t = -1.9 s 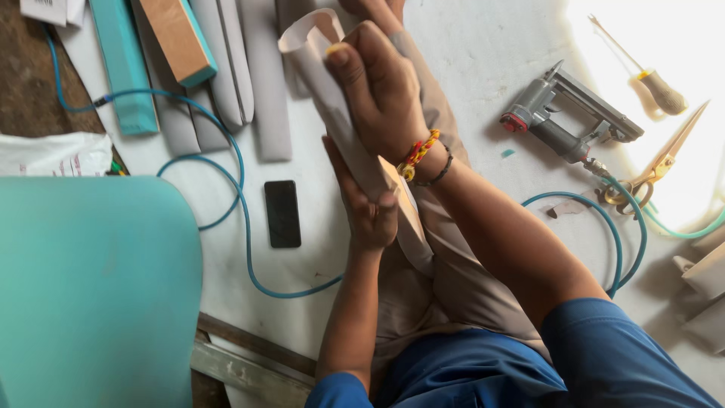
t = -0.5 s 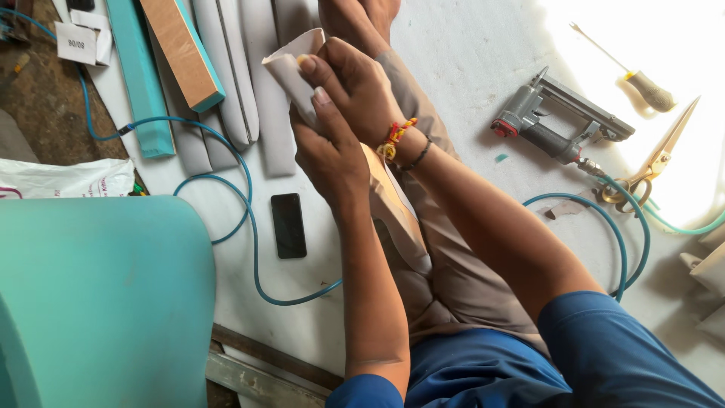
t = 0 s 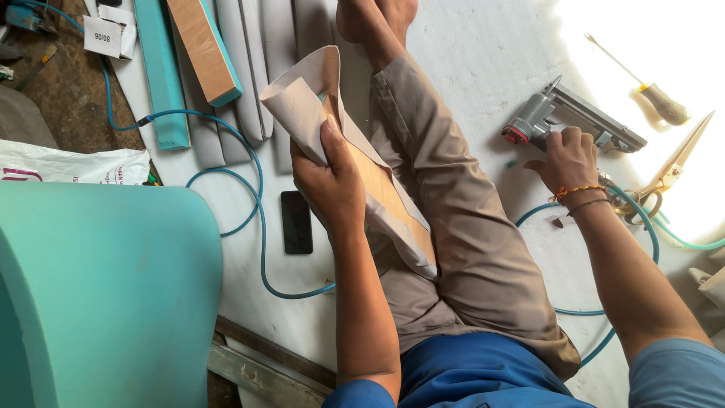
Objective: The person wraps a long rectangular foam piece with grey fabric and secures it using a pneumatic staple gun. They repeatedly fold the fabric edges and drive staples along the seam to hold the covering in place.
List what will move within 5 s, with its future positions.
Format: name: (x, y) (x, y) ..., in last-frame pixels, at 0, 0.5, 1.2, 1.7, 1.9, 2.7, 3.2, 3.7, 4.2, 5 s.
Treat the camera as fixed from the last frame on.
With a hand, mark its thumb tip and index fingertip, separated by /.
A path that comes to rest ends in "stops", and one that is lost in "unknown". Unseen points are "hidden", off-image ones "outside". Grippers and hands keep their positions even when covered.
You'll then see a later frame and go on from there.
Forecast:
grey and red pneumatic staple gun: (562, 122) (547, 98) (410, 118) (532, 133) (534, 168) (514, 174) (514, 174) (514, 174) (510, 167) (530, 115)
left hand: (329, 126)/(317, 120) (337, 123)/(324, 124) (339, 129)/(328, 128) (342, 121)/(333, 115) (321, 118)/(329, 102) (394, 186)/(319, 151) (388, 178)/(315, 153) (344, 145)/(316, 129) (339, 126)/(322, 118) (344, 129)/(329, 125)
right hand: (527, 162)/(553, 145) (542, 130)/(566, 98) (443, 149)/(444, 135) (513, 164)/(530, 141) (513, 189)/(524, 174) (364, 153)/(358, 137) (346, 130)/(353, 131) (333, 128)/(339, 126) (486, 152)/(509, 144) (511, 140)/(509, 108)

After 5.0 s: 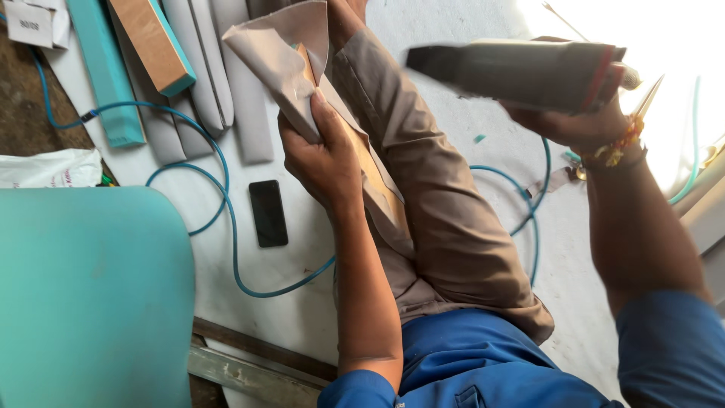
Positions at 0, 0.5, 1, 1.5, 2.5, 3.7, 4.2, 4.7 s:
long foam and wood piece wrapped in grey fabric: (347, 134) (355, 146) (351, 153) (348, 154) (353, 123) (347, 131) (349, 121) (363, 129)
grey and red pneumatic staple gun: (527, 77) (413, 97) (489, 38) (523, 117) (509, 138) stops
left hand: (320, 99)/(304, 95) (331, 111)/(314, 106) (329, 115)/(314, 115) (320, 140)/(315, 127) (321, 106)/(318, 105) (258, 65)/(304, 71) (282, 66)/(300, 54) (275, 51)/(305, 63)
right hand: (503, 107)/(502, 71) (436, 117)/(415, 71) (484, 88)/(498, 36) (489, 132)/(495, 120) (378, 208)/(395, 153) (332, 184)/(339, 45) (311, 203)/(344, 67) (390, 127)/(351, 49)

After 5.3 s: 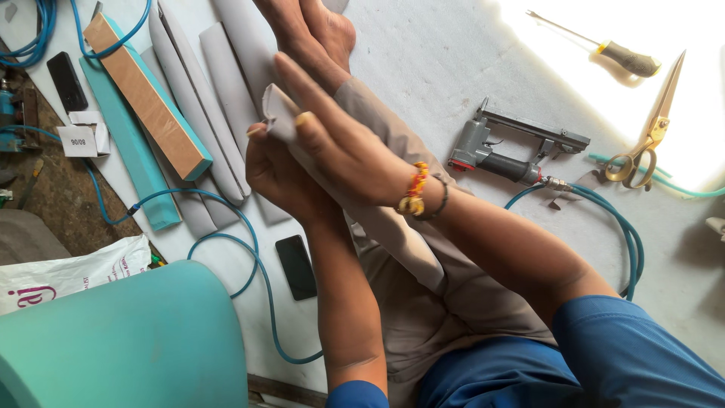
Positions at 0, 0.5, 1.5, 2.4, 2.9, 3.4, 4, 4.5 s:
long foam and wood piece wrapped in grey fabric: (357, 198) (330, 190) (395, 131) (383, 163) (393, 121) (374, 147) (218, 200) (488, 146)
grey and red pneumatic staple gun: (510, 147) (491, 131) (551, 53) (368, 108) (531, 121) (502, 152) (494, 186) (494, 186)
left hand: (255, 129)/(294, 134) (253, 129)/(283, 146) outside/(360, 52) (331, 26)/(337, 19) (310, 87)/(331, 72) (382, 187)/(408, 202) (178, 200)/(204, 167) (297, 207)/(324, 182)
right hand: (315, 123)/(297, 64) (484, 157)/(505, 138) (627, 151)/(581, 78) (488, 158)/(501, 116) (543, 156)/(547, 121) (489, 182)/(493, 157) (437, 255)/(439, 200) (674, 152)/(582, 86)

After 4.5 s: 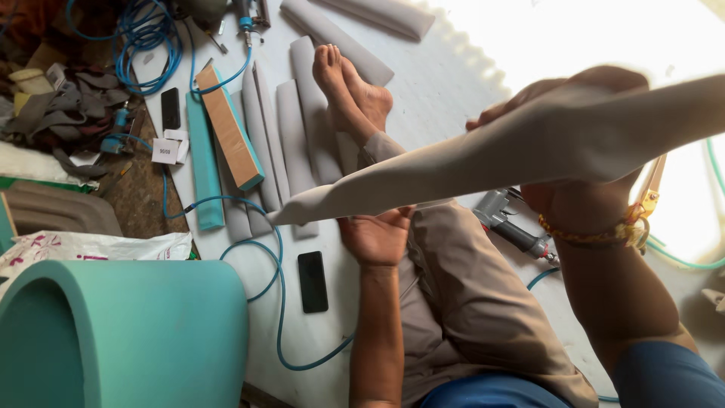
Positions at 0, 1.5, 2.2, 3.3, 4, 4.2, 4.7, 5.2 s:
long foam and wood piece wrapped in grey fabric: (487, 156) (362, 224) (357, 215) (358, 193) (362, 205) (364, 206) (369, 206) (363, 216)
left hand: (336, 203)/(361, 184) (282, 191)/(341, 100) (332, 130)/(340, 138) (371, 208)/(309, 166) (404, 228)/(353, 177) (400, 230)/(352, 181) (401, 229)/(342, 190) (397, 243)/(311, 207)
right hand: (588, 144)/(536, 104) (347, 180)/(347, 171) (351, 144)/(353, 152) (350, 128)/(353, 139) (351, 165)/(364, 166) (351, 192)/(365, 175) (355, 167)/(365, 167) (338, 172)/(350, 172)

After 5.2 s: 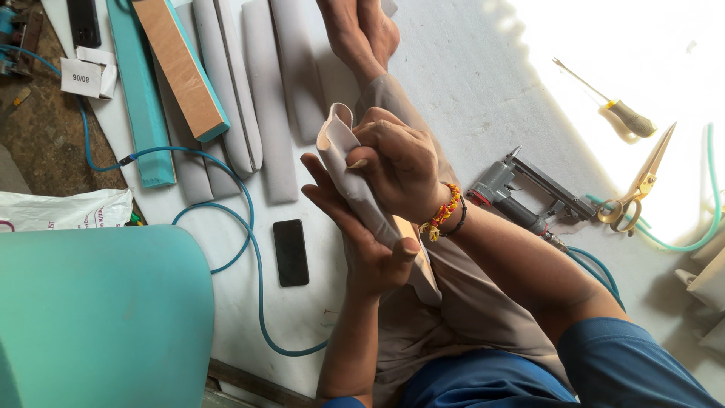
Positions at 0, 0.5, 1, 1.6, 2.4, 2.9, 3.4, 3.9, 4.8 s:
long foam and wood piece wrapped in grey fabric: (374, 210) (378, 203) (378, 203) (371, 195) (378, 203) (384, 206) (379, 200) (400, 193) (406, 200)
grey and red pneumatic staple gun: (523, 198) (523, 198) (523, 198) (533, 183) (497, 141) (433, 148) (549, 145) (550, 196) (550, 196)
left hand: (413, 245)/(305, 193) (437, 236)/(357, 195) (371, 176)/(313, 152) (338, 163)/(309, 150) (343, 164)/(307, 151) (352, 167)/(304, 146) (353, 163)/(323, 143) (363, 140)/(382, 81) (364, 154)/(349, 125)
right hand: (347, 154)/(360, 153) (361, 128)/(368, 134) (347, 130)/(352, 140) (503, 176)/(531, 172) (510, 182)/(508, 157) (456, 170)/(460, 151) (525, 170)/(537, 147) (518, 164)/(522, 119) (367, 110)/(373, 108)

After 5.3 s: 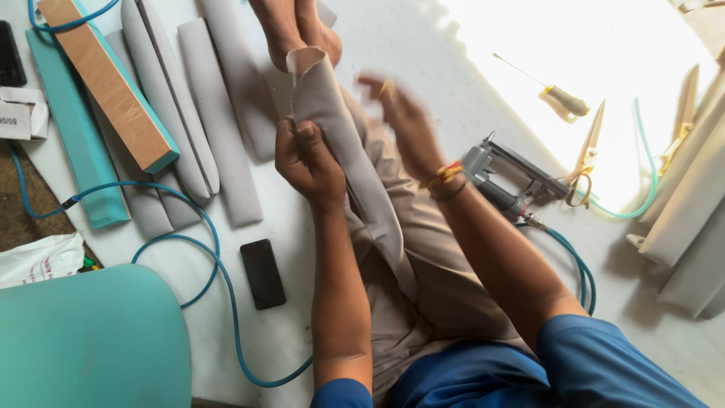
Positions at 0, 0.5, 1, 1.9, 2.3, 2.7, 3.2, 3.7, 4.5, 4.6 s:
long foam and wood piece wrapped in grey fabric: (357, 172) (350, 165) (352, 167) (359, 162) (349, 153) (360, 162) (360, 184) (372, 174) (412, 150) (418, 148)
grey and red pneumatic staple gun: (507, 181) (507, 181) (507, 181) (507, 181) (507, 181) (507, 181) (489, 167) (496, 114) (275, 176) (272, 174)
left hand: (302, 123)/(316, 137) (290, 121)/(318, 130) (294, 119)/(318, 129) (304, 125)/(327, 131) (296, 125)/(326, 117) (317, 114)/(329, 121) (313, 113)/(323, 115) (326, 89)/(326, 88) (372, 76)/(364, 74) (370, 72)/(368, 70)
right hand: (384, 77)/(356, 71) (352, 93)/(336, 102) (363, 121)/(363, 71) (372, 170)/(365, 98) (328, 195)/(353, 104) (443, 158)/(458, 125) (462, 187)/(490, 173) (528, 154)/(524, 99) (484, 166)/(444, 112) (499, 174)/(467, 119)

